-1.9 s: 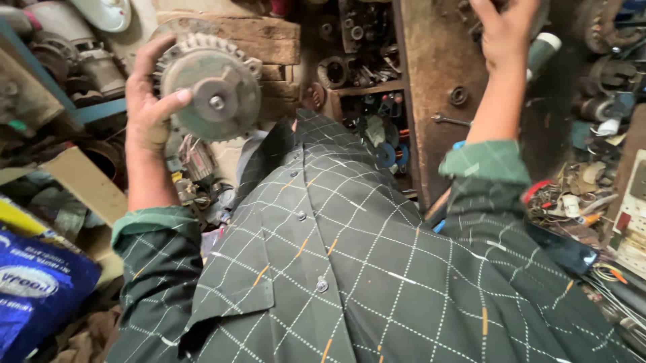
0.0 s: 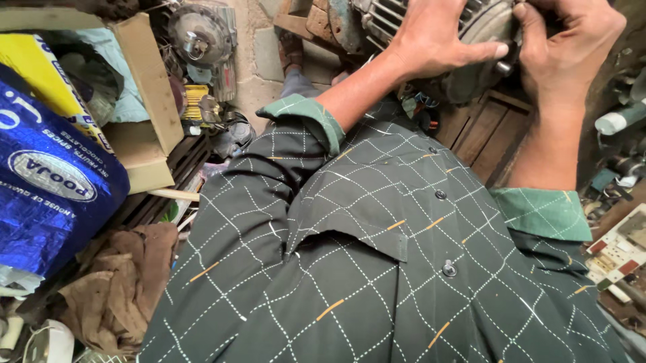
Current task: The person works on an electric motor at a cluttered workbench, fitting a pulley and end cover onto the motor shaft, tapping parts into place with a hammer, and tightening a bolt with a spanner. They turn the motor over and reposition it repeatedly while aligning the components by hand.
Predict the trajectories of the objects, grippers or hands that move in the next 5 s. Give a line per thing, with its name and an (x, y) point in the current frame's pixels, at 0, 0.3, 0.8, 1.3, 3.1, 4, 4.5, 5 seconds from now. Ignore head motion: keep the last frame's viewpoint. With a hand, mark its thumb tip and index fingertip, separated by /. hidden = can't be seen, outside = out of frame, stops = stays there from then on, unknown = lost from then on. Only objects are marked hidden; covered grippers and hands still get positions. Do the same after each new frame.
grey finned electric motor: (459, 42) (461, 42) (467, 52) (451, 43) (466, 57) (468, 57) (467, 59) (459, 56)
right hand: (533, 22)/(530, 5) (532, 11)/(543, 13) (538, 18)/(546, 21) (498, 15)/(506, 21) (576, 89)/(566, 88) (459, 113)/(471, 104) (453, 109)/(461, 113) (457, 110)/(468, 108)

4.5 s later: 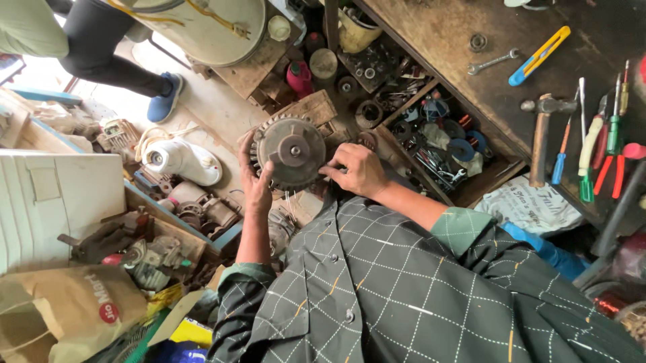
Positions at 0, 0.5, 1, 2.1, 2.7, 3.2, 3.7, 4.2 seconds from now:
wooden-handled hammer: (542, 131) (542, 131) (542, 131) (542, 131) (542, 131) (565, 120) (427, 114) (370, 120)
left hand: (274, 164)/(253, 132) (282, 160)/(256, 132) (283, 153)/(257, 125) (281, 162)/(255, 130) (275, 163)/(252, 134) (287, 152)/(256, 130) stops
right hand: (325, 172)/(334, 166) (330, 168)/(333, 161) (330, 162)/(333, 154) (330, 167)/(342, 165) (368, 147)/(378, 140) (554, 129)/(578, 120) (414, 145)/(406, 123) (358, 127)/(350, 112)

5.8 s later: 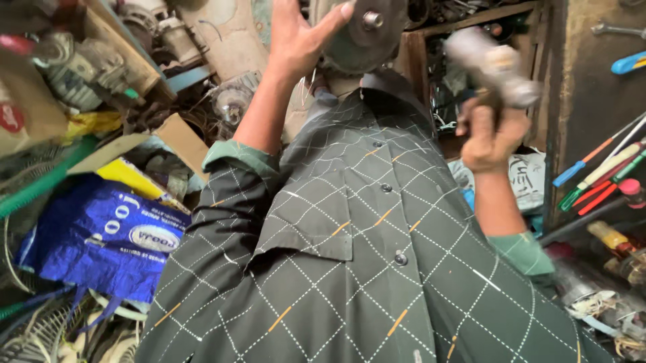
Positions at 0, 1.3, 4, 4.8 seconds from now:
grey finned electric motor: (358, 28) (357, 10) outside (340, 11)
left hand: (349, 9)/outside outside outside (324, 47)/(309, 4)
right hand: (481, 101)/(475, 99) outside (351, 39)/(353, 15) (338, 44)/(342, 20)

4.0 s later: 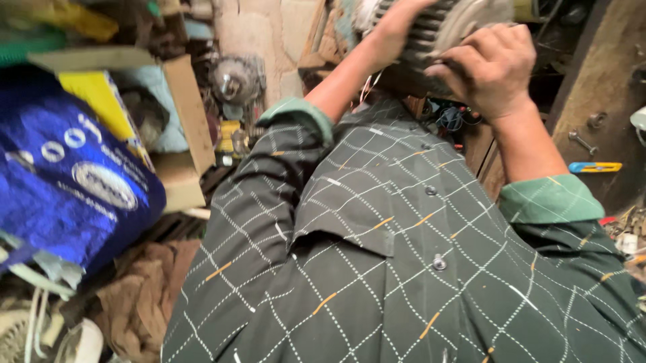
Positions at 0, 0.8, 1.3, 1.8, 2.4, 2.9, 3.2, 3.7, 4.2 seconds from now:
grey finned electric motor: (444, 35) (458, 49) (471, 52) (481, 53) (481, 53) (481, 53) (481, 53) (479, 52) (468, 50)
left hand: outside (405, 71)/(412, 31) (409, 65)/(412, 48) (406, 59)/(418, 47) (390, 68)/(391, 57) (388, 71)/(387, 57) (409, 90)/(396, 43) (490, 54)/outside (476, 44)/outside
right hand: (434, 75)/(449, 57) (434, 74)/(451, 57) (562, 70)/(573, 66) (579, 72)/(586, 69) (607, 62)/(618, 50) (591, 55)/(604, 52) (585, 41)/(581, 40) (488, 39)/(497, 30) (498, 53)/(503, 41)

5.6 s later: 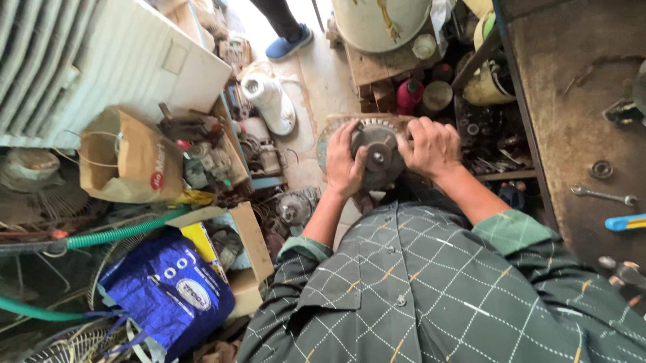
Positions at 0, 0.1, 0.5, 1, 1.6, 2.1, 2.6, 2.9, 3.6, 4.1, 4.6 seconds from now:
grey finned electric motor: (376, 154) (374, 154) (375, 155) (376, 155) (377, 153) (381, 152) (386, 150) (391, 150) (392, 153) (394, 153) (391, 147)
left hand: (367, 147)/(355, 120) (367, 146)/(354, 120) (366, 147)/(354, 121) (367, 147)/(354, 121) (369, 142)/(357, 118) (376, 123)/(365, 117) (373, 124)/(377, 117) (377, 121)/(375, 112) (377, 125)/(383, 117) (382, 124)/(380, 116) (380, 122)/(386, 115)
right hand: (398, 137)/(411, 137) (398, 137)/(411, 140) (396, 137)/(411, 140) (399, 136)/(412, 142) (400, 129)/(414, 141) (408, 128)/(420, 140) (414, 126)/(424, 136) (419, 124)/(428, 134) (424, 129)/(435, 141) (424, 126)/(434, 137) (380, 173)/(381, 159)

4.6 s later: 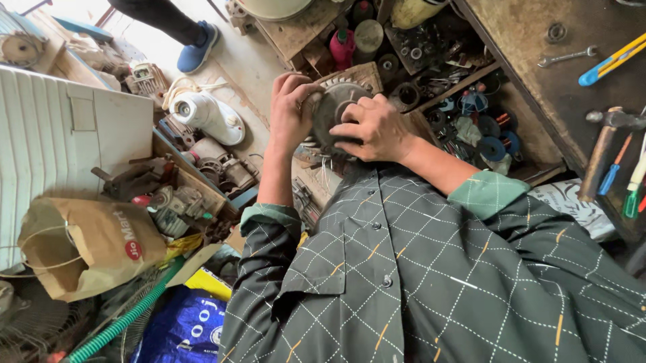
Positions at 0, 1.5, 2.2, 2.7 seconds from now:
left hand: (318, 97)/(320, 88) (313, 91)/(312, 88) (317, 98)/(308, 92) (320, 122)/(300, 100)
right hand: (340, 146)/(335, 132) (318, 158)/(324, 147) (324, 156)/(329, 149) (498, 100)/(524, 84)

